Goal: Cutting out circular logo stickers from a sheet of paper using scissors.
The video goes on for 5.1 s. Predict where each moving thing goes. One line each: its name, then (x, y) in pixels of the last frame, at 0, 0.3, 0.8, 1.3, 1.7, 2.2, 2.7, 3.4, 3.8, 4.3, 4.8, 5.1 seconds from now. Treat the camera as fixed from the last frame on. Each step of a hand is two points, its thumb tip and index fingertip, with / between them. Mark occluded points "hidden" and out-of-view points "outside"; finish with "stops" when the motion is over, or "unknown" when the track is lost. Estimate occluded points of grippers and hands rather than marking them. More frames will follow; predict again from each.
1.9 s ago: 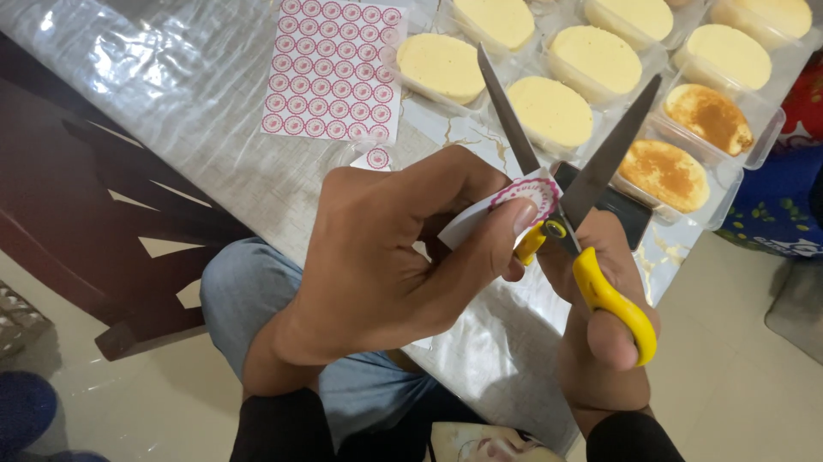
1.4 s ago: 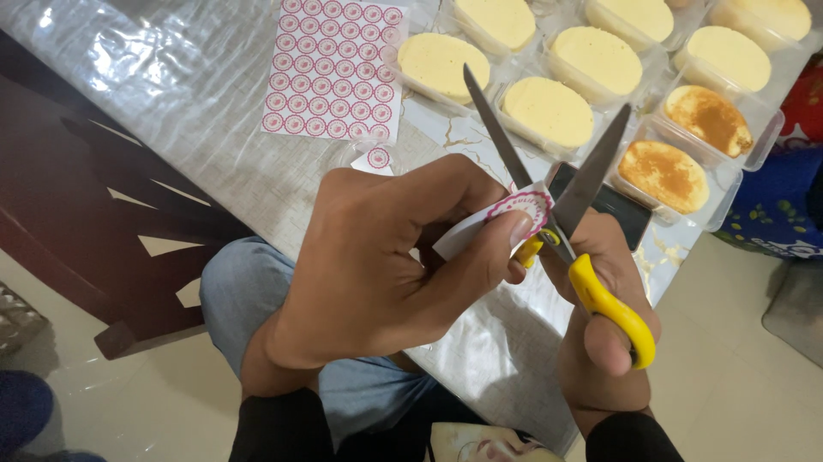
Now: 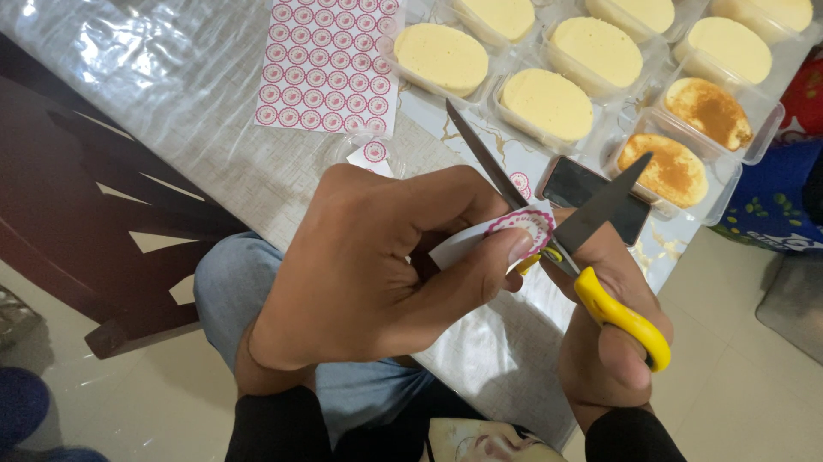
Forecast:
yellow-handled scissors: (556, 252) (557, 253) (624, 267) (618, 267) (605, 250) (604, 258) (578, 254) (575, 261) (608, 226) (592, 235) (608, 252) (611, 255)
paper piece with large pink logo: (508, 228) (510, 229) (598, 266) (588, 263) (571, 246) (563, 258) (540, 257) (538, 264) (563, 229) (552, 197) (572, 222) (573, 220)
left hand: (519, 243)/(496, 244) (523, 247)/(503, 239) (576, 260)/(569, 260) (570, 264)/(560, 259) (560, 226)/(543, 209) (556, 239)/(545, 215) (529, 225)/(517, 211) (545, 238)/(522, 224) (585, 334)/(535, 229) (571, 198)/(568, 181) (592, 231)/(556, 222) (597, 229)/(567, 219)
right hand: (646, 368)/(528, 229) (648, 361)/(536, 227) (637, 288)/(548, 187) (632, 320)/(553, 208) (647, 308)/(559, 187) (674, 371)/(566, 206) (666, 343)/(555, 229) (639, 285)/(554, 234) (667, 350)/(568, 216) (633, 382)/(555, 185) (634, 338)/(578, 201) (629, 300)/(584, 202)

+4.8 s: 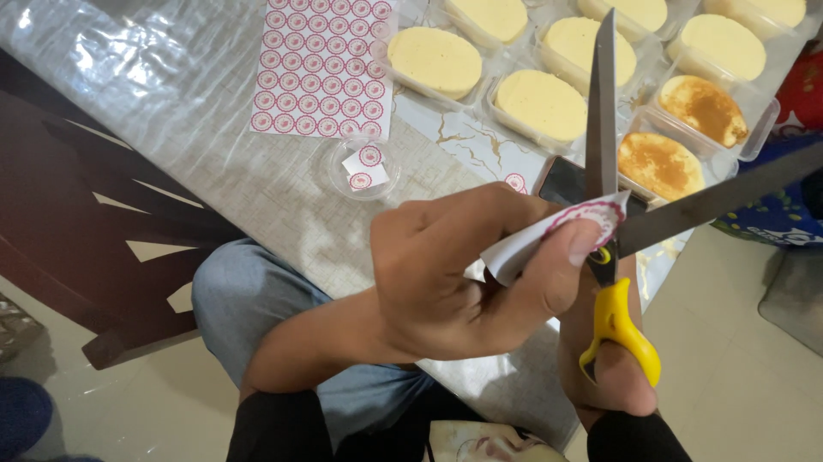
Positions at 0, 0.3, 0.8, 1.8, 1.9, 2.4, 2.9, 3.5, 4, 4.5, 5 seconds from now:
yellow-handled scissors: (603, 255) (606, 258) (605, 259) (607, 263) (607, 260) (597, 260) (590, 260) (592, 264) (654, 274) (650, 283) (663, 281)
paper piece with large pink logo: (566, 227) (566, 225) (569, 225) (572, 225) (570, 223) (559, 222) (555, 226) (556, 232) (627, 253) (649, 261) (632, 265)
left hand: (585, 236)/(549, 227) (590, 233)/(560, 224) (589, 230)/(564, 220) (585, 228)/(564, 222) (588, 224)/(563, 222) (564, 229)/(562, 217) (557, 235)/(547, 233) (557, 242)/(548, 235) (590, 291)/(592, 251) (609, 298)/(578, 288) (591, 295)/(541, 307)
right hand: (628, 340)/(574, 204) (624, 302)/(580, 206) (610, 241)/(580, 221) (626, 308)/(594, 211) (589, 239)/(586, 210) (645, 343)/(587, 200) (634, 316)/(575, 199) (603, 240)/(578, 201) (576, 411)/(562, 308) (546, 433)/(540, 370) outside/(572, 342)

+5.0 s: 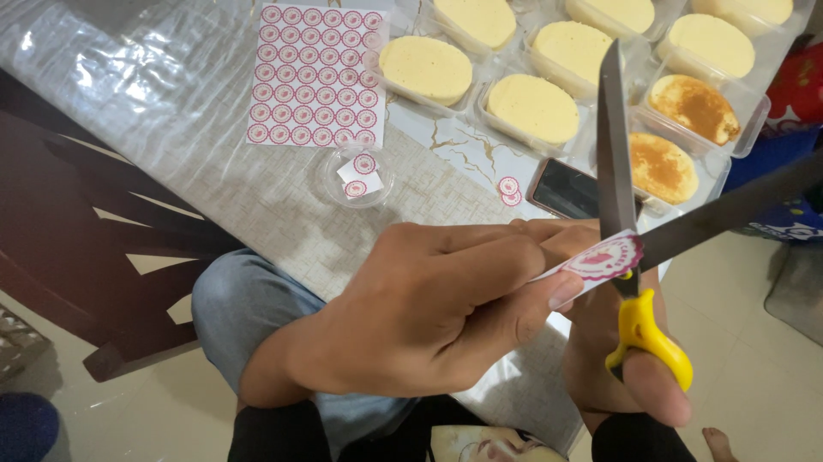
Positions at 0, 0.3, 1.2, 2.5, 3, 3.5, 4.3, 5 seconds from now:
yellow-handled scissors: (629, 275) (619, 271) (587, 284) (650, 209) (724, 208) (815, 211) (796, 204) (565, 268)
paper piece with large pink logo: (597, 261) (580, 259) (546, 272) (496, 285) (551, 284) (582, 257) (546, 250) (488, 194)
left hand: (560, 291)/(512, 304) (552, 293)/(502, 301) (510, 303)/(487, 307) (505, 300)/(500, 278) (561, 309)/(544, 294) (593, 309)/(580, 266) (560, 280)/(569, 257) (511, 209)/(514, 185)
right hand: outside/(550, 338) (656, 403)/(568, 222) (653, 420)/(532, 264) (534, 290)/(547, 244) (565, 274)/(601, 233) (631, 266)/(659, 229) (628, 283)/(642, 223) (612, 403)/(518, 257)

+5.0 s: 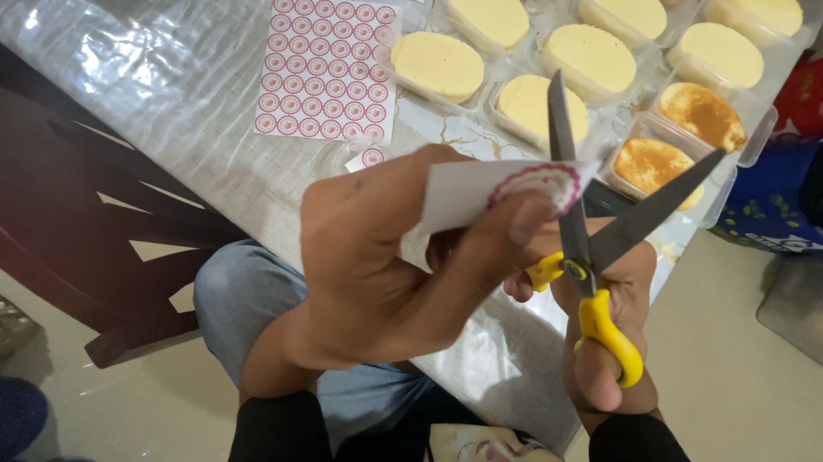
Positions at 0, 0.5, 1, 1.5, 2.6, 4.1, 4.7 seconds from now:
yellow-handled scissors: (579, 268) (586, 263) (586, 269) (604, 271) (594, 274) (581, 267) (619, 285)
paper piece with large pink logo: (512, 191) (537, 211) (542, 215) (561, 230) (552, 239) (530, 237) (589, 263)
left hand: (535, 207)/(539, 183) (561, 233)/(558, 206) (562, 235)/(557, 208) (580, 240)/(573, 226) (567, 249)/(571, 223) (549, 252)/(540, 239) (602, 287)/(591, 273)
right hand: (624, 405)/(530, 256) (627, 385)/(544, 262) (618, 386)/(548, 256) (623, 396)/(593, 220) (636, 388)/(577, 216) (652, 356)/(564, 237) (601, 346)/(562, 276)

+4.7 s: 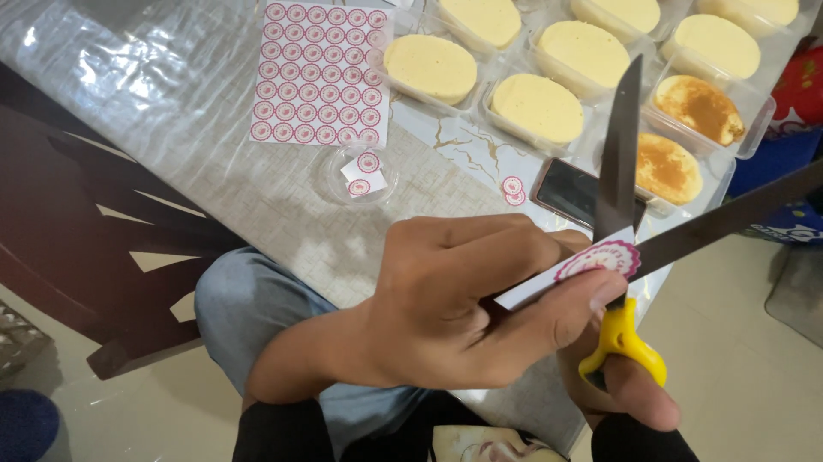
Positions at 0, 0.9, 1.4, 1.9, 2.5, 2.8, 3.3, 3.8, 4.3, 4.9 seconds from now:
yellow-handled scissors: (616, 285) (609, 286) (577, 278) (582, 271) (572, 274) (573, 266) (582, 280) (579, 277) (564, 277) (570, 264)
paper piece with large pink logo: (579, 267) (563, 272) (525, 268) (524, 253) (511, 260) (508, 237) (539, 247) (529, 258) (500, 258) (507, 236)
left hand: (592, 291)/(580, 277) (579, 297)/(538, 296) (546, 292)/(547, 263) (548, 272)/(538, 268) (534, 290)/(523, 284) (537, 253)/(525, 235) (547, 267)/(533, 277) (539, 286)/(512, 302) (521, 277)/(521, 273) (535, 242)/(527, 226)
right hand: (598, 347)/(560, 276) (625, 346)/(548, 264) (599, 301)/(545, 251) (649, 385)/(549, 247) (645, 391)/(557, 252) (647, 372)/(555, 264) (656, 393)/(561, 254) (620, 335)/(565, 244) (656, 399)/(527, 292) (646, 389)/(550, 249)

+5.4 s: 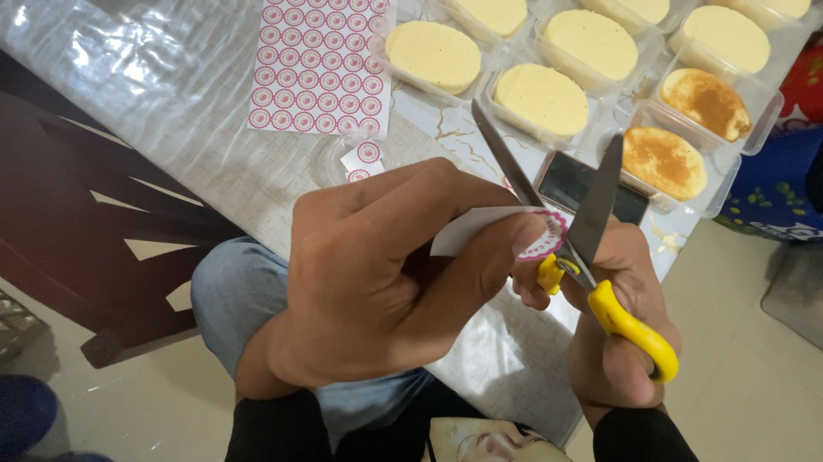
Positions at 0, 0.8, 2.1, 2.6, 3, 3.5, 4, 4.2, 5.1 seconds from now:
yellow-handled scissors: (571, 264) (588, 260) (597, 264) (593, 254) (579, 255) (606, 251) (602, 259) (598, 260) (585, 261)
paper piece with large pink logo: (512, 227) (539, 237) (551, 248) (542, 236) (527, 236) (561, 203) (560, 212) (555, 212) (542, 216)
left hand: (533, 234)/(529, 219) (536, 241)/(520, 236) (528, 253)/(530, 253) (540, 243)/(538, 233) (528, 239)/(521, 235) (586, 216)/(593, 192) (572, 218)/(569, 196) (568, 220)/(566, 204) (549, 228)/(552, 208)
right hand: (661, 358)/(537, 262) (658, 387)/(536, 271) (672, 380)/(564, 236) (675, 366)/(566, 242) (665, 374)/(550, 250) (662, 385)/(566, 209) (661, 391)/(582, 195) (660, 391)/(571, 196) (659, 384)/(571, 243)

